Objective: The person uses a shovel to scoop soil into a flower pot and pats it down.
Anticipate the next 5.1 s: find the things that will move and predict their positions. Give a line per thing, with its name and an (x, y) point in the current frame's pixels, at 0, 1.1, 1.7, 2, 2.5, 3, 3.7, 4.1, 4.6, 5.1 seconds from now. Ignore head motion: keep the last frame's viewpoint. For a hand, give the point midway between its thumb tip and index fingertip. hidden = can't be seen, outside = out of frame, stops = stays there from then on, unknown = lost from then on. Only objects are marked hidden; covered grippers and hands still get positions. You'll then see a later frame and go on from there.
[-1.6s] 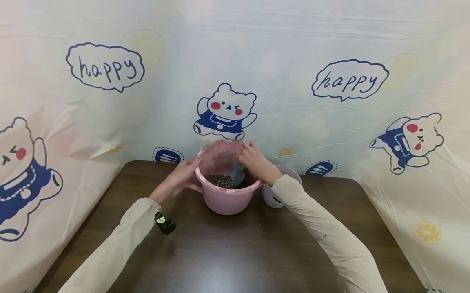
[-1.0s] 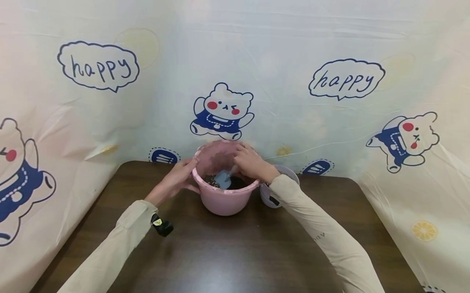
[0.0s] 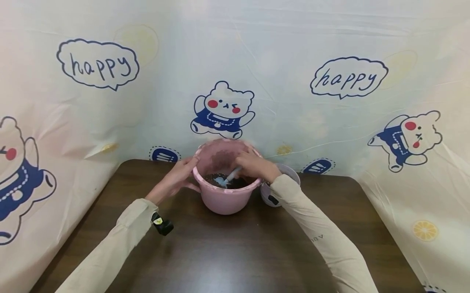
small light blue shovel: (227, 179) (226, 172) (231, 162) (232, 156) (237, 154) (249, 150) (273, 152) (285, 154) (295, 164) (296, 166)
right hand: (226, 176) (230, 167) (237, 158) (240, 155) (245, 155) (257, 152) (281, 154) (294, 158) (303, 167) (303, 166)

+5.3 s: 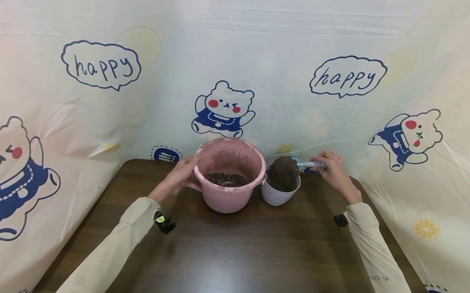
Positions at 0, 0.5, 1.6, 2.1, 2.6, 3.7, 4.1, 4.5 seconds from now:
small light blue shovel: (297, 164) (296, 162) (274, 144) (247, 150) (246, 162) (240, 177) (233, 181) (230, 180)
right hand: (305, 165) (307, 158) (286, 146) (260, 147) (251, 150) (237, 167) (233, 176) (229, 175)

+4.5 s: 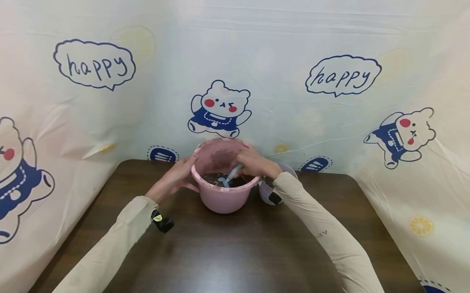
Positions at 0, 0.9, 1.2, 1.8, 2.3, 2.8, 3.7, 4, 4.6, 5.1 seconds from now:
small light blue shovel: (227, 180) (223, 169) (225, 164) (226, 160) (232, 155) (236, 154) (260, 147) (272, 148) (285, 155) (292, 162)
right hand: (226, 175) (225, 163) (229, 160) (232, 156) (238, 153) (243, 153) (268, 150) (279, 150) (293, 157) (300, 163)

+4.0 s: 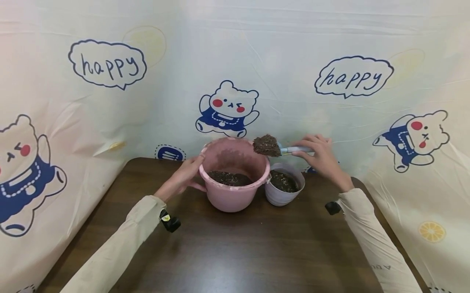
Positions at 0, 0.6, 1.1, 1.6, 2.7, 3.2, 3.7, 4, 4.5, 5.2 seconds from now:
small light blue shovel: (279, 149) (293, 156) (300, 163) (300, 168) (302, 172) (301, 172) (304, 168) (304, 166) (306, 157) (284, 146)
right hand: (287, 151) (301, 158) (308, 164) (306, 169) (308, 172) (309, 172) (311, 167) (313, 163) (317, 155) (295, 147)

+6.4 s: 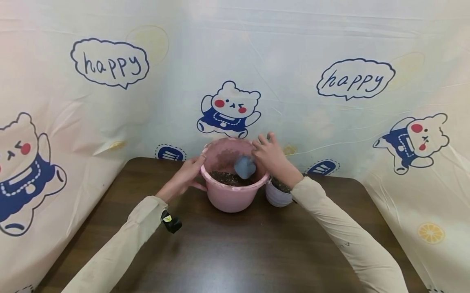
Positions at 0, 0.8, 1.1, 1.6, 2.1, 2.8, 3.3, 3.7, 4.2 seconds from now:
small light blue shovel: (248, 164) (241, 182) (237, 181) (234, 175) (241, 163) (257, 155) (279, 152) (298, 156) (302, 169)
right hand: (251, 153) (238, 177) (236, 177) (237, 168) (247, 160) (264, 154) (289, 153) (308, 158) (312, 167)

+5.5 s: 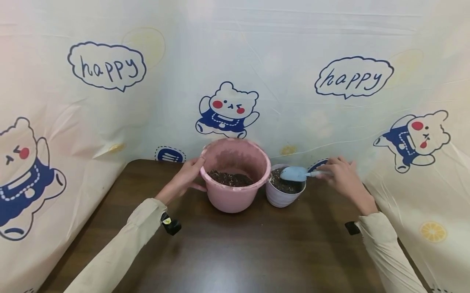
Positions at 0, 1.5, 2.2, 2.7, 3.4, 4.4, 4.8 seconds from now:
right hand: (310, 174) (306, 174) (305, 167) (303, 166) (302, 161) (299, 170) (300, 170)

